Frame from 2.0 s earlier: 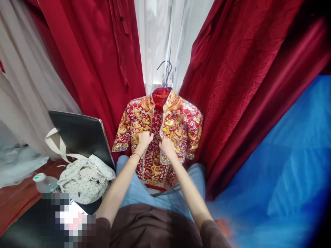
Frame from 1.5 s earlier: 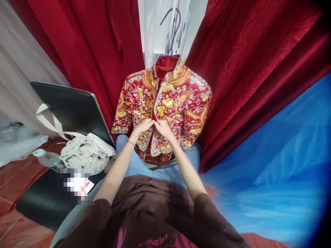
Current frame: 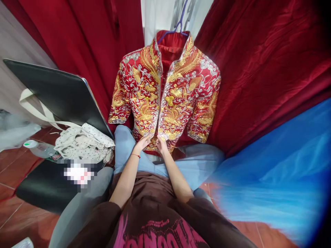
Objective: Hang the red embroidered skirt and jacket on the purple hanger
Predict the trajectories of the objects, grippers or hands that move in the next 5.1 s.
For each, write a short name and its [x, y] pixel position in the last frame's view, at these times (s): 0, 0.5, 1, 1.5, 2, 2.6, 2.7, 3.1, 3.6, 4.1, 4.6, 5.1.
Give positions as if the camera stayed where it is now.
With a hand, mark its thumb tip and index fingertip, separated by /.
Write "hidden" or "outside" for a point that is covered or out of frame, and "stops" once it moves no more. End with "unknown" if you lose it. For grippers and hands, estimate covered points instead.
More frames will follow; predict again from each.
left hand: [151, 135]/[150, 135] [154, 135]/[152, 135] [155, 136]/[153, 138] [154, 134]/[152, 139] [155, 135]/[156, 137] [157, 137]/[156, 138] [156, 137]/[155, 138] [156, 138]/[156, 140] [155, 135]/[154, 140] [157, 138]/[157, 137] [155, 137]/[155, 137] [158, 123]/[157, 123]
right hand: [158, 135]/[156, 134] [159, 136]/[157, 136] [158, 137]/[160, 140] [155, 140]/[156, 140] [157, 139]/[158, 140] [158, 136]/[160, 137] [158, 136]/[160, 138] [157, 136]/[159, 140] [153, 140]/[155, 143] [157, 136]/[158, 139] [159, 118]/[157, 122] [158, 118]/[158, 124]

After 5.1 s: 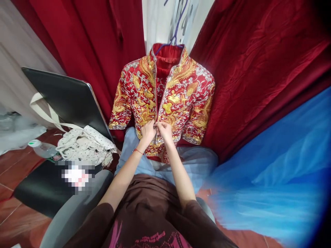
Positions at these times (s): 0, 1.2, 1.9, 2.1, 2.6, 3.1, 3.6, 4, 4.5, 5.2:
red and gold embroidered jacket: [163, 95] [163, 103] [162, 103] [162, 100] [162, 100] [162, 101] [161, 102] [163, 99] [162, 98] [161, 96]
left hand: [157, 127]/[156, 126] [160, 74]/[162, 74] [148, 68]/[143, 64] [144, 53]/[140, 64] [128, 70]/[124, 77] [126, 71]/[123, 79] [128, 71]/[124, 81] [130, 73]/[124, 74] [158, 99]/[145, 78] [158, 96]/[146, 75]
right hand: [156, 121]/[156, 127] [161, 83]/[158, 85] [192, 76]/[202, 70] [200, 71]/[202, 77] [204, 77]/[205, 82] [205, 78]/[204, 88] [199, 83]/[209, 80] [170, 99]/[192, 84] stops

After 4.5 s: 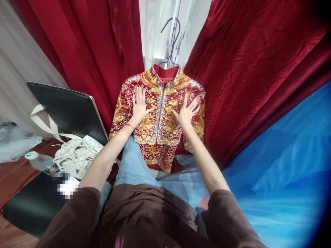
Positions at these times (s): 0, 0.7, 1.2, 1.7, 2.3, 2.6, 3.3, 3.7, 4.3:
left hand: [157, 108]/[145, 90] [157, 106]/[145, 87] [146, 77]/[139, 77] [168, 82]/[155, 72] [167, 84]/[152, 72] [167, 84]/[152, 72] [172, 83]/[154, 76] [170, 82]/[152, 73] [160, 134]/[157, 135]
right hand: [171, 108]/[187, 94] [169, 108]/[187, 95] [189, 82]/[193, 83] [178, 81]/[180, 81] [163, 90]/[162, 93] [161, 88]/[160, 92] [162, 97]/[161, 102] [158, 114]/[156, 119] [159, 133]/[157, 137]

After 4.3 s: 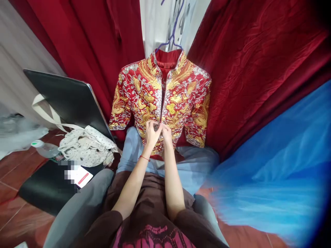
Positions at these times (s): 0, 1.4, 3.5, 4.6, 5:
left hand: [161, 124]/[157, 125] [163, 126]/[157, 135] [146, 126]/[143, 130] [152, 77]/[143, 63] [165, 81]/[145, 61]
right hand: [159, 123]/[157, 127] [163, 132]/[164, 138] unknown

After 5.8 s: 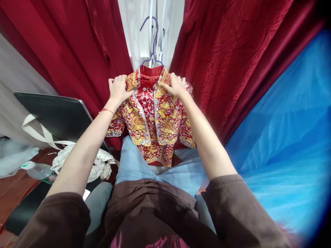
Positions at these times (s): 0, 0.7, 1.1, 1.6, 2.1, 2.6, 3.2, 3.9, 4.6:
red and gold embroidered jacket: [156, 110] [156, 111] [161, 111] [166, 112] [172, 115] [171, 115] [185, 118] [192, 149] [173, 175]
red embroidered skirt: [153, 134] [153, 134] [153, 134] [153, 134] [145, 122] [142, 125] [140, 120] [140, 123] [142, 120]
left hand: [136, 90]/[129, 77] [118, 91]/[119, 81] [122, 94]/[117, 88] [103, 68]/[98, 65] [140, 76]/[135, 78] [139, 80]/[133, 77] [130, 72]/[130, 76] [129, 71]/[131, 75] [147, 83]/[143, 75]
right hand: [160, 81]/[167, 78] [161, 81]/[166, 78] [161, 81]/[167, 78] [161, 83]/[167, 79] [163, 85]/[170, 83] [164, 83]/[171, 84] [199, 83]/[203, 93] [205, 119]/[210, 130] [157, 162]/[163, 165]

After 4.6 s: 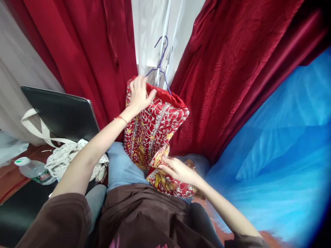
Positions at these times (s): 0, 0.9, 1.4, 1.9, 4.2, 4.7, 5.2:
red and gold embroidered jacket: [173, 179] [167, 179] [161, 181] [159, 175] [200, 161] [172, 114] [165, 129]
red embroidered skirt: [152, 124] [147, 123] [148, 117] [142, 115] [151, 114] stops
left hand: [154, 90]/[151, 82] [147, 127]/[144, 130] [147, 140]/[154, 141] [136, 138]/[136, 140] [155, 140]/[156, 141] [151, 89]/[152, 94] [183, 135]/[184, 135]
right hand: [158, 165]/[163, 169] [148, 182]/[154, 183] [139, 179]/[146, 174] [163, 177]/[171, 173] [235, 118]/[231, 107] [193, 81]/[195, 88] [172, 73]/[174, 82]

